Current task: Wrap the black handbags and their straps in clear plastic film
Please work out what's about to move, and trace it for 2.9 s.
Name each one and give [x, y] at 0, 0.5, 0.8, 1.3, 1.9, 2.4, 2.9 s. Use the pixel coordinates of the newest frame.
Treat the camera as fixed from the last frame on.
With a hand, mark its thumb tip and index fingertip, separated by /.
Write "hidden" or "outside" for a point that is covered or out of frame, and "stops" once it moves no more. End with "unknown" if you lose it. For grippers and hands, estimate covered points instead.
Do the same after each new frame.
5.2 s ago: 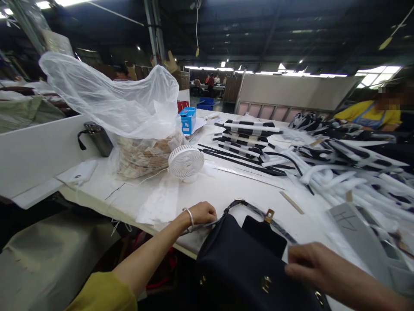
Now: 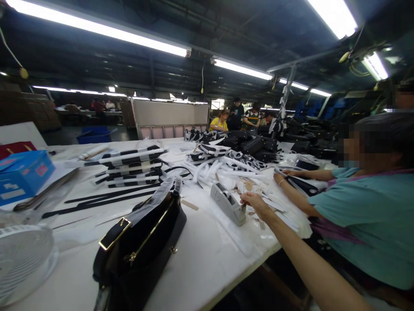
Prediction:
black handbag with gold buckle: hidden hidden [144, 252] [135, 252] [132, 255] [132, 255] [128, 257]
right hand: [241, 197]/[243, 201] [249, 219]/[256, 224] [205, 254]/[211, 261] outside outside outside outside

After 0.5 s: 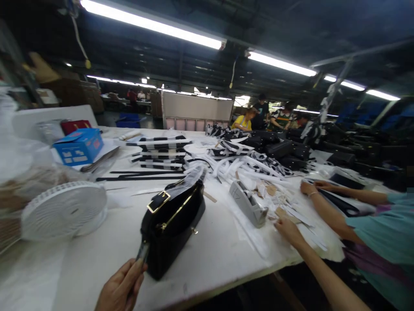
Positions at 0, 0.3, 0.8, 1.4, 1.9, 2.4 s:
black handbag with gold buckle: hidden [175, 225] [169, 223] [167, 224] stops
clear plastic strap sleeve: hidden [140, 266] [134, 269] [130, 278] [130, 275] [129, 274]
right hand: [271, 224]/[279, 230] [227, 243]/[231, 251] [136, 262]/[149, 273] [136, 270]/[140, 273] [137, 264]/[140, 278] [130, 272]/[121, 273]

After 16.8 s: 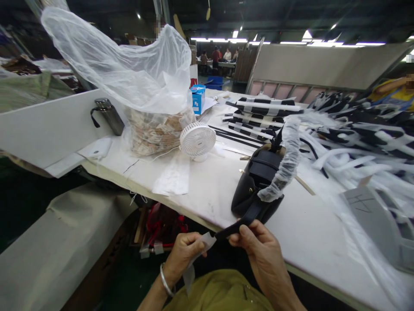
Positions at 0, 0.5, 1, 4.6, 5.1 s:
clear plastic strap sleeve: [202, 249] [207, 247] [229, 238] hidden hidden
left hand: [206, 241]/[206, 254] [210, 241]/[212, 253] [229, 229]/[227, 233] unknown
right hand: [240, 227]/[239, 226] [237, 226]/[236, 228] [247, 222]/[240, 220] outside outside

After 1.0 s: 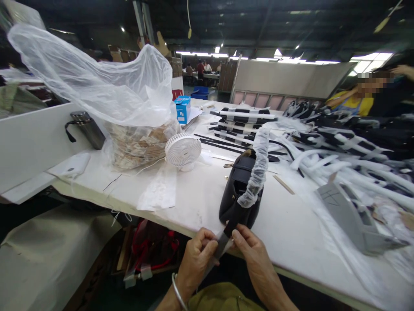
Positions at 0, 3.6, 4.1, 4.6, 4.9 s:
clear plastic strap sleeve: [218, 249] hidden hidden [233, 224] [233, 219]
right hand: [233, 230]/[228, 228] [393, 230]/[383, 230] outside/[409, 242] [376, 249]/[367, 255] [270, 234]/[267, 244]

